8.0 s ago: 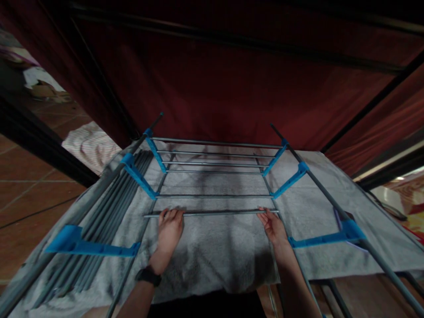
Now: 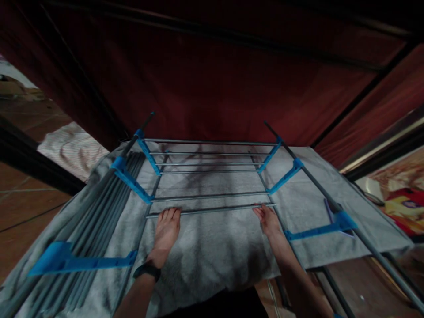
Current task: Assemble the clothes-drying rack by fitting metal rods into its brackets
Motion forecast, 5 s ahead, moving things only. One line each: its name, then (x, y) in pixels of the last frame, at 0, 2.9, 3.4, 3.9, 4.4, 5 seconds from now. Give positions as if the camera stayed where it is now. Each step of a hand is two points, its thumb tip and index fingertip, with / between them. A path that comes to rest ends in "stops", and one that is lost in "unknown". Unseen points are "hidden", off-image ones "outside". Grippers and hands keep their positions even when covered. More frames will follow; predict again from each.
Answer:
grey metal rod: (213, 209) (217, 216) stops
left hand: (176, 217)/(183, 213) (157, 231)/(143, 220) (153, 222)/(143, 227) (156, 220)/(155, 219) (165, 217)/(162, 218) (166, 220)/(160, 220)

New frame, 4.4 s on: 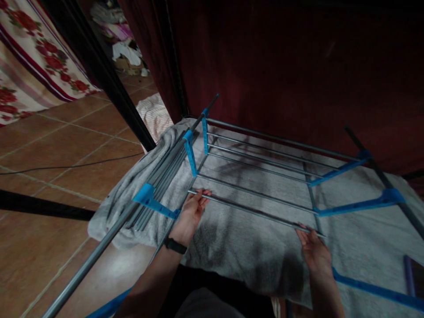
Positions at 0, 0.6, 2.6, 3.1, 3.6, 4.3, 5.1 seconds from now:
grey metal rod: (249, 210) (248, 210) (251, 214) (250, 213) (251, 215) (238, 205) (240, 204)
left hand: (204, 191)/(202, 190) (204, 194)/(200, 192) (217, 194)/(211, 198) (213, 193)/(207, 195) (200, 188)/(195, 191) (213, 194)/(207, 195) (239, 201)/(233, 202)

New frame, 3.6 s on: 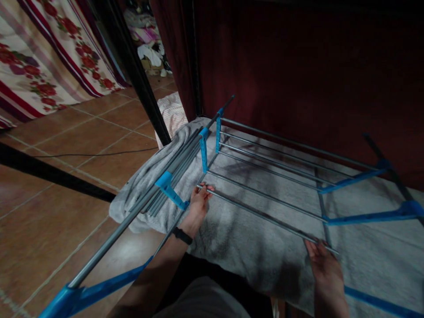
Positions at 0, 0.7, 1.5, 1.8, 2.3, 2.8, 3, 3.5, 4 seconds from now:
grey metal rod: (257, 215) (244, 203) (246, 203) (240, 196) (249, 174) (264, 208) (252, 207) (246, 207) (255, 210)
left hand: (208, 183)/(204, 185) (220, 191)/(215, 191) (246, 199)/(240, 200) (265, 206)/(259, 204) (267, 188)/(265, 179) (257, 209)/(265, 208) (251, 210)/(258, 209) (239, 211)/(251, 209) (228, 204)/(235, 201)

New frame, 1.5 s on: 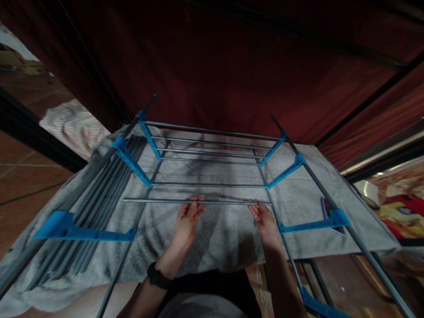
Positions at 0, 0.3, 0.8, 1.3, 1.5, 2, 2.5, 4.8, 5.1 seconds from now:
grey metal rod: (202, 201) (193, 198) (174, 178) (215, 200) (208, 203) (206, 205) (215, 204) (217, 206) (218, 205)
left hand: (198, 199)/(194, 201) (212, 199)/(208, 199) (194, 185)/(196, 176) (210, 204)/(217, 200) (207, 206)/(214, 203) (200, 211)/(212, 204) (187, 210)/(195, 204) (196, 211)/(201, 205) (192, 211)/(201, 205)
right hand: (257, 202)/(261, 205) (255, 202)/(259, 205) (228, 212)/(228, 215) (249, 208)/(252, 206) (252, 207)/(254, 206) (256, 199)/(258, 201) unknown

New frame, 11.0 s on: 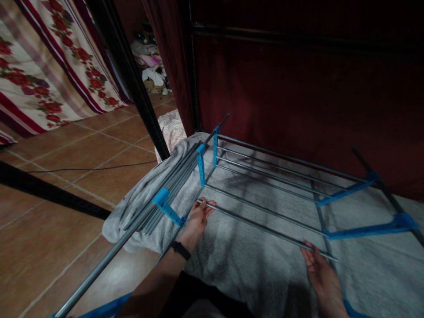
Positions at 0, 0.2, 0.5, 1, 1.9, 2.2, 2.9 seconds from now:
left hand: (208, 199)/(204, 201) (212, 202)/(207, 203) (215, 203)/(209, 205) (213, 204)/(208, 204) (211, 203)/(210, 202) (213, 204)/(210, 205) (215, 206)/(210, 207)

